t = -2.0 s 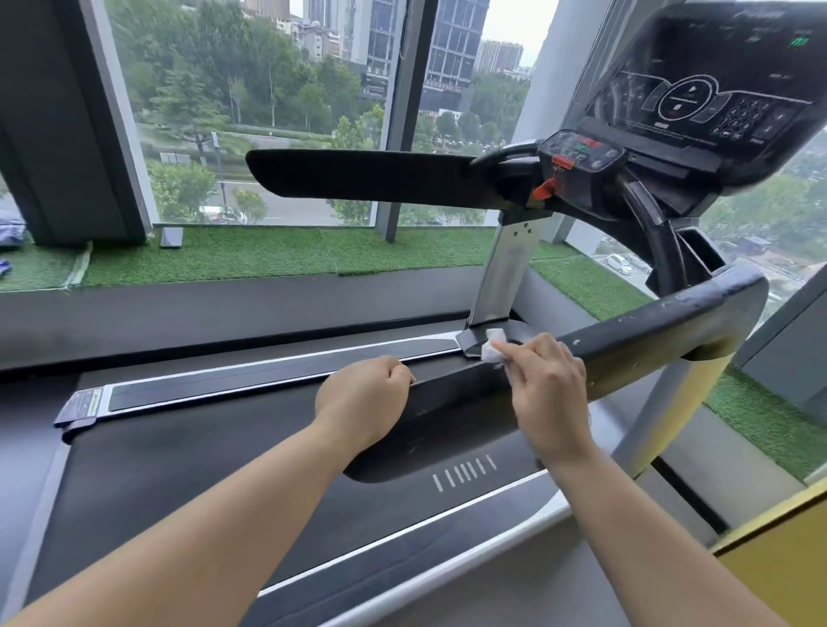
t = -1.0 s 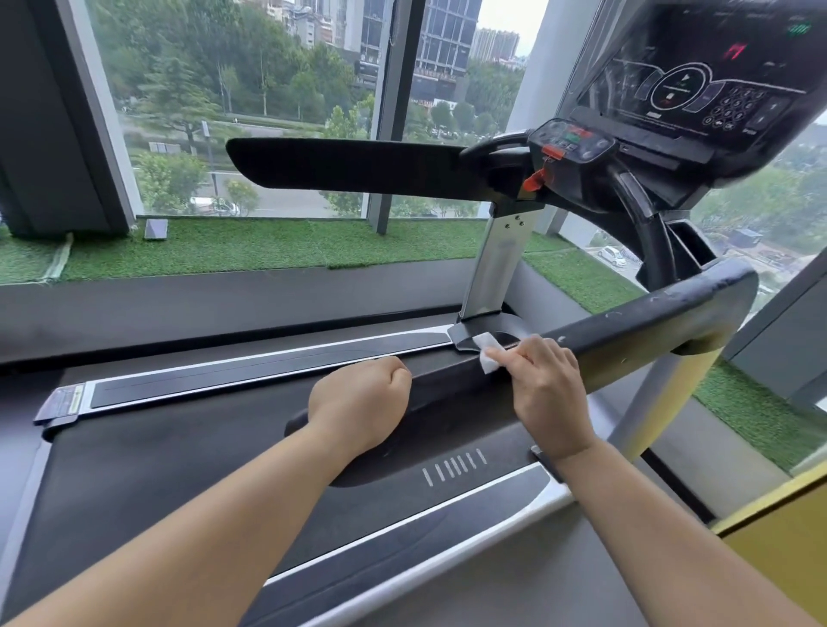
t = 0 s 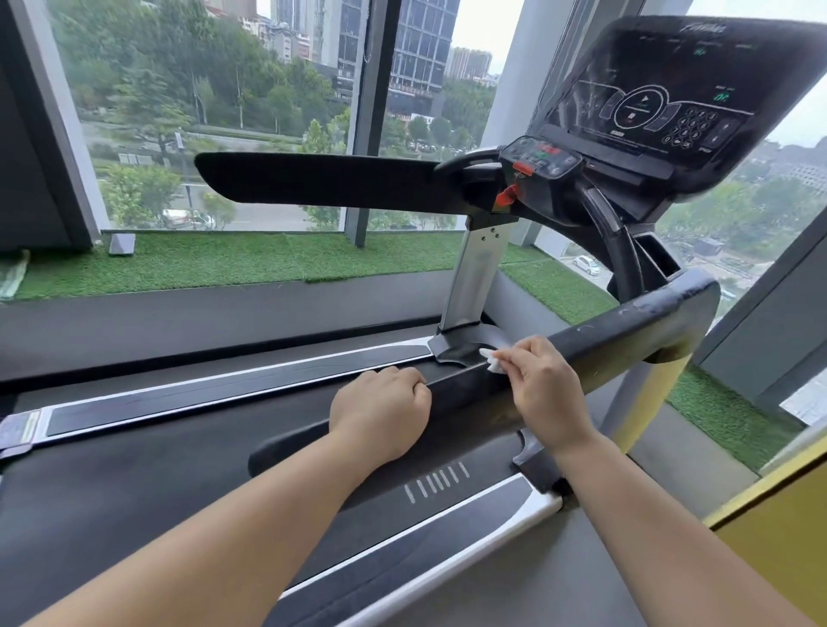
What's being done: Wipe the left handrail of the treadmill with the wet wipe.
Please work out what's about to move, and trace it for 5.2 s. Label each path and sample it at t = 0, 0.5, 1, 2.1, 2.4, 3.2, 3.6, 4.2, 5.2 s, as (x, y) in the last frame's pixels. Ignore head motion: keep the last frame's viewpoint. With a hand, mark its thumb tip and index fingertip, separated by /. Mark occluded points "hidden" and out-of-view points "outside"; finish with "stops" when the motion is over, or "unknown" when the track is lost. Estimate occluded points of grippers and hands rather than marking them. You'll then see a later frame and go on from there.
white wet wipe: (492, 361) (442, 381) (446, 385) (550, 335) (505, 357) (514, 354) (556, 317) (551, 339) (579, 318)
left hand: (416, 370)/(425, 375) (395, 361)/(408, 371) (424, 347)/(436, 356) (463, 350)/(459, 366) (464, 349)/(458, 364) (461, 348)/(456, 361) (480, 331)/(481, 340) (512, 324)/(512, 329) (509, 326)/(508, 346)
right hand: (500, 360)/(494, 354) (456, 377)/(441, 364) (453, 378)/(437, 369) (558, 335)/(550, 328) (508, 357)/(498, 345) (528, 352)/(513, 339) (562, 318)/(554, 309) (567, 333)/(551, 331) (580, 314)/(572, 309)

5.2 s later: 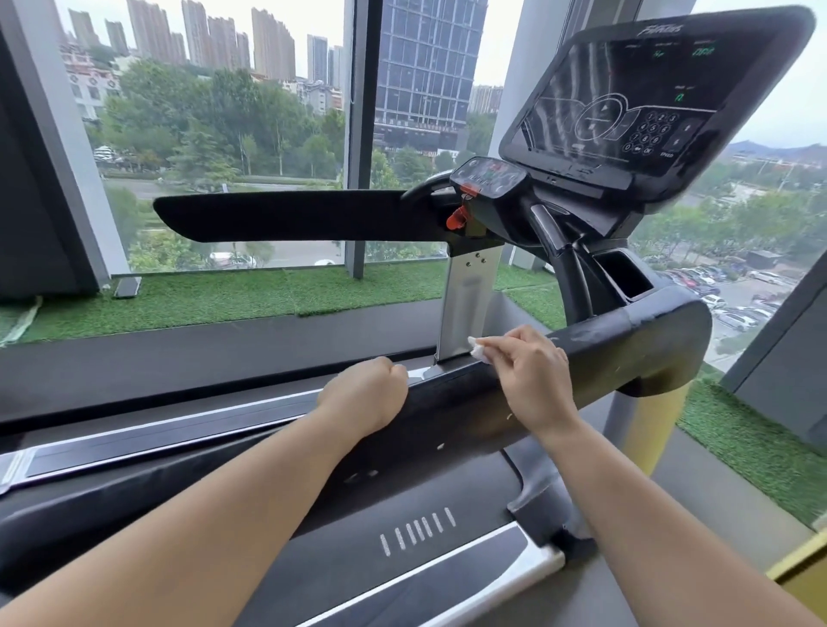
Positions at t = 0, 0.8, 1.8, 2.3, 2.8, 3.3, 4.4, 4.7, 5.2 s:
white wet wipe: (479, 350) (491, 348) (457, 371) (474, 354) (502, 354) (484, 370) (538, 337) (485, 365) (554, 328)
left hand: (386, 363)/(391, 386) (425, 354)/(428, 372) (422, 351)/(423, 367) (435, 343)/(436, 362) (456, 345)/(457, 362) (464, 348)/(461, 361) (456, 345)/(457, 357) (459, 346)/(461, 352) (489, 337)/(486, 345)
right hand: (478, 347)/(473, 340) (493, 346)/(487, 335) (465, 368)/(455, 361) (480, 351)/(470, 344) (517, 352)/(503, 350) (498, 366)/(481, 357) (543, 333)/(535, 326) (493, 362)/(481, 356) (555, 318)/(548, 307)

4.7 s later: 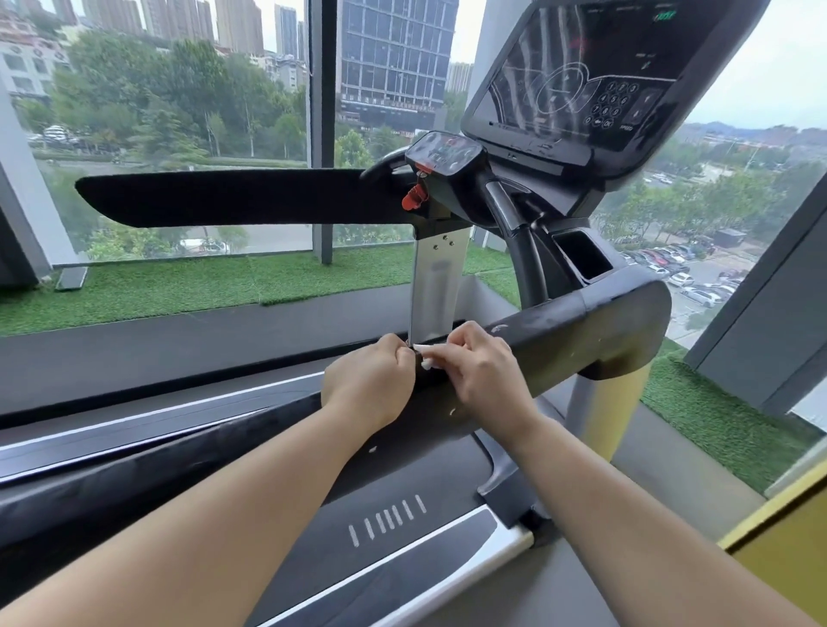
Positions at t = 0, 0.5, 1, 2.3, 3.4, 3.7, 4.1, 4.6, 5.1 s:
white wet wipe: (425, 357) (502, 314) (488, 326) (468, 330) (553, 297) (505, 325) (522, 318) (518, 316) (542, 305)
left hand: (395, 338)/(402, 344) (429, 326)/(430, 335) (428, 334)/(427, 346) (461, 320)/(456, 326) (469, 309)/(470, 315) (476, 314)/(482, 314) (509, 315)/(505, 304) (496, 308)/(508, 306) (492, 311)/(500, 310)
right hand: (433, 354)/(421, 347) (502, 304)/(496, 292) (507, 325)/(490, 318) (487, 326)/(471, 326) (556, 286)/(544, 282) (507, 321)/(504, 314) (538, 310)/(532, 306) (526, 312)/(520, 309) (556, 304)/(546, 302)

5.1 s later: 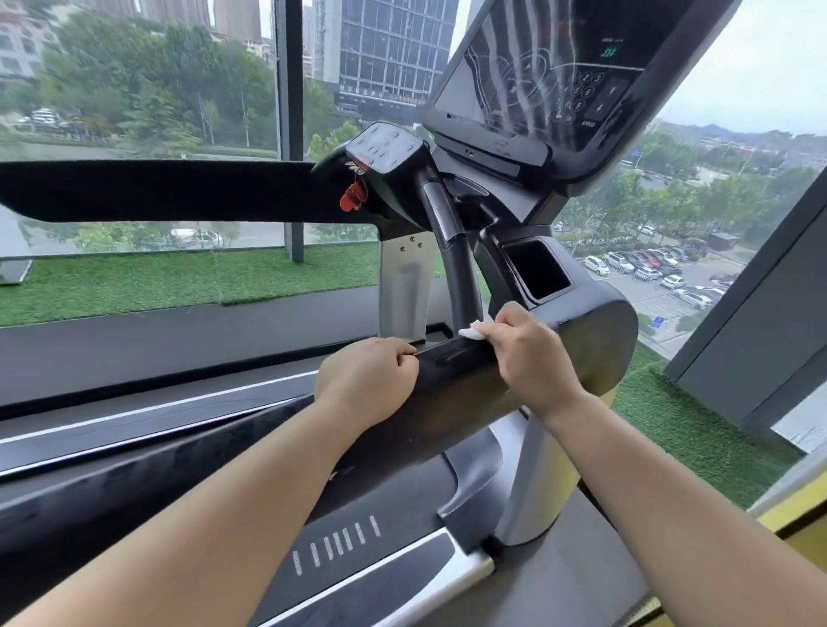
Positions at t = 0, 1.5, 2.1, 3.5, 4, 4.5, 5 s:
white wet wipe: (473, 332) (543, 316) (559, 439) (594, 491) (600, 505) (577, 492) (570, 533)
left hand: (401, 344)/(418, 340) (419, 333)/(433, 324) (535, 427)/(537, 420) (622, 472)/(596, 454) (583, 457)/(561, 443) (551, 451)/(565, 470) (569, 464)/(550, 434)
right hand: (488, 332)/(478, 329) (550, 306)/(537, 302) (564, 426)/(554, 431) (617, 435)/(608, 428) (608, 473)/(600, 461) (616, 459)/(623, 461) (605, 466)/(605, 479)

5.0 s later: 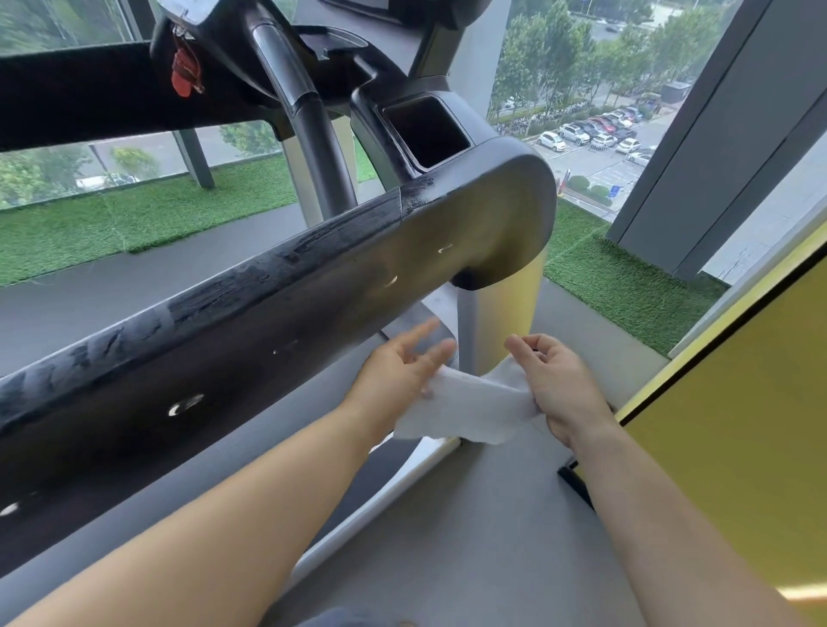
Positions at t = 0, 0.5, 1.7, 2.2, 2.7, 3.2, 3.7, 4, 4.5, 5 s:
white wet wipe: (470, 405) (460, 406) (470, 225) (503, 209) (479, 219) (481, 212) (478, 211) (476, 217) (445, 228) (457, 228)
left hand: (458, 340)/(444, 314) (436, 371)/(417, 380) (403, 219)/(393, 183) (414, 209)/(409, 176) (414, 205)/(409, 173) (414, 207)/(409, 174) (414, 206)/(407, 179) (413, 207)/(406, 183) (413, 205)/(407, 186) (406, 204)/(405, 188)
right hand: (505, 334)/(505, 347) (476, 388)/(488, 393) (445, 227)/(474, 196) (477, 200)/(506, 182) (456, 218)/(484, 193) (471, 211)/(492, 196) (457, 205)/(484, 194) (466, 207)/(486, 203) (426, 234)/(457, 208) (441, 229)/(468, 210)

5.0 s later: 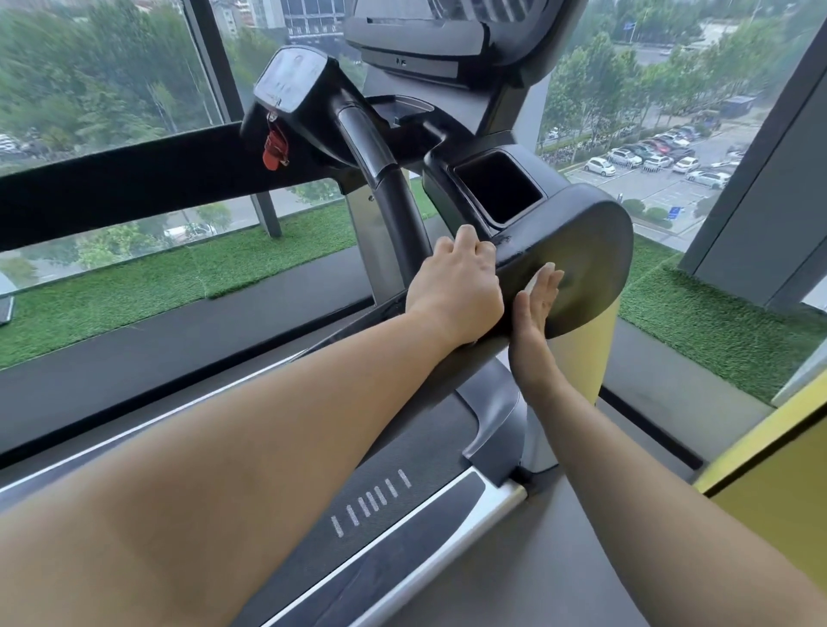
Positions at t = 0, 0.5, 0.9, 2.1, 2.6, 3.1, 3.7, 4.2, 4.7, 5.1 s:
white wet wipe: (536, 284) (540, 275) (529, 282) (500, 290) hidden hidden (507, 309) (514, 296) (476, 310) (471, 316)
left hand: (487, 267)/(484, 249) (485, 263)/(488, 248) (478, 261)/(488, 248) (476, 257)/(489, 248) (472, 260)/(487, 250) (472, 258)/(491, 241) (445, 285)/(445, 249) (422, 292)/(410, 277) (420, 292)/(407, 288) (421, 293)/(409, 286)
right hand: (521, 287)/(546, 264) (527, 275)/(547, 258) (510, 286)/(540, 264) (480, 305)/(511, 268) unknown

